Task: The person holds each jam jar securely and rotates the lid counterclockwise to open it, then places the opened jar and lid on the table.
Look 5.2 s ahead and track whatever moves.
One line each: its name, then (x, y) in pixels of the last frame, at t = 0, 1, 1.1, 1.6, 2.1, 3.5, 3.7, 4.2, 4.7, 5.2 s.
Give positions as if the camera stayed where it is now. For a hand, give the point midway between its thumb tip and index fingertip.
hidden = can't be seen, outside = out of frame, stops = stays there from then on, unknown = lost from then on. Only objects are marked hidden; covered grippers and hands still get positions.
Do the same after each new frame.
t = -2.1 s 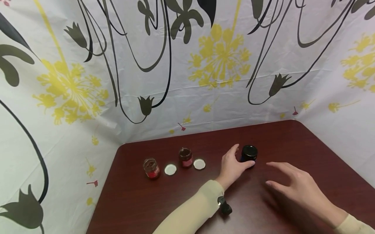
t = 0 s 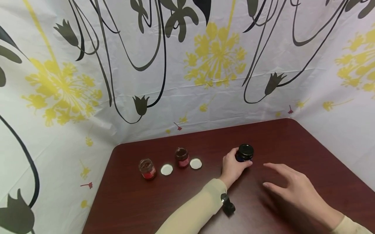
dark jam jar with blue label: (244, 155) (243, 154) (243, 154) (240, 152) (238, 154) (228, 162) (227, 163) (226, 166) (227, 169) (227, 171)
black jar lid with white underside: (246, 150) (245, 149) (245, 149) (242, 147) (240, 149) (231, 157) (230, 157) (231, 160) (231, 163) (232, 166)
left hand: (251, 155) (250, 154) (250, 154) (247, 151) (245, 154) (234, 162) (233, 163) (233, 165) (233, 168) (233, 171)
right hand: (268, 175) (267, 176) (267, 176) (264, 177) (261, 177) (253, 171) (252, 171) stops

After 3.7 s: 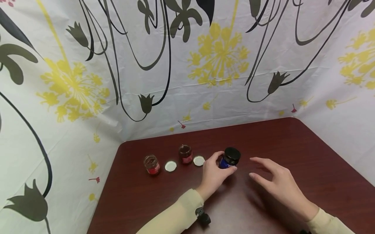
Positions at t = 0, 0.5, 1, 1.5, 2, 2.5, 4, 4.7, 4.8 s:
dark jam jar with blue label: (229, 160) (229, 162) (229, 165) (229, 168) (230, 169) (230, 172) (233, 178) stops
black jar lid with white underside: (233, 154) (233, 157) (234, 160) (234, 163) (236, 164) (237, 167) (240, 173) stops
left hand: (235, 160) (235, 162) (235, 165) (236, 167) (237, 169) (238, 173) (242, 180) stops
right hand: (254, 167) (253, 165) (252, 165) (252, 165) (250, 165) (248, 166) (244, 173) stops

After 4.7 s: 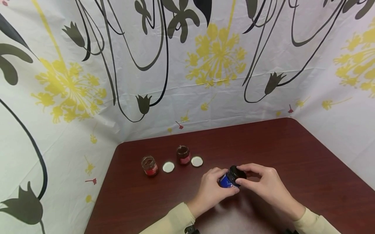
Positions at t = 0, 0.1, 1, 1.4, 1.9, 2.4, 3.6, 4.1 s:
dark jam jar with blue label: (230, 179) (229, 179) (230, 180) (229, 181) (229, 181) (232, 182) (234, 187) (233, 187)
black jar lid with white underside: (238, 174) (238, 174) (238, 175) (237, 175) (238, 175) (240, 177) (242, 181) (242, 181)
left hand: (239, 181) (239, 181) (239, 182) (238, 183) (239, 183) (242, 185) (243, 189) (243, 190)
right hand: (241, 174) (241, 174) (242, 176) (239, 175) (240, 175) (243, 177) (246, 181) (246, 181)

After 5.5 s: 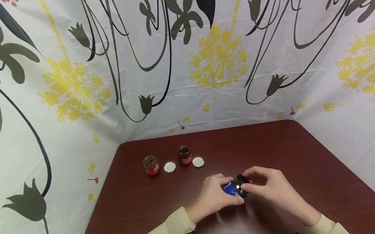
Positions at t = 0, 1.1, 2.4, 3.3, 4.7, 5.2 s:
dark jam jar with blue label: (234, 189) (236, 190) (235, 190) (234, 188) (229, 172) (225, 167)
black jar lid with white underside: (243, 182) (245, 184) (245, 184) (250, 182) stops
left hand: (244, 190) (245, 194) (244, 194) (242, 190) (235, 174) (231, 168)
right hand: (246, 181) (246, 182) (246, 182) (250, 181) (254, 181) (255, 183)

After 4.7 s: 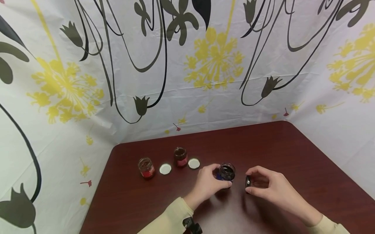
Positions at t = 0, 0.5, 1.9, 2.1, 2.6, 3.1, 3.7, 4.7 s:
dark jam jar with blue label: (224, 174) (221, 168) (217, 157) (217, 155) (215, 152) (214, 149) (212, 148) (210, 149)
black jar lid with white underside: (248, 183) (247, 185) (249, 189) (249, 191) (248, 192) stops
left hand: (231, 175) (227, 169) (223, 157) (223, 155) (221, 152) (219, 149) (217, 148) (216, 149)
right hand: (249, 182) (251, 184) (255, 191) (256, 192) (256, 195) (255, 196) stops

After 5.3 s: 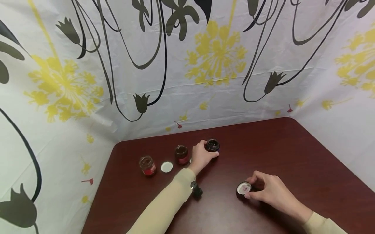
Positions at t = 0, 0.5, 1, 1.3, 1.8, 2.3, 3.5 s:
black jar lid with white underside: (244, 189) (242, 179) (241, 170) (238, 167) (237, 163) (235, 161) (230, 160)
right hand: (252, 191) (250, 181) (247, 172) (245, 169) (242, 164) (241, 162) (234, 159)

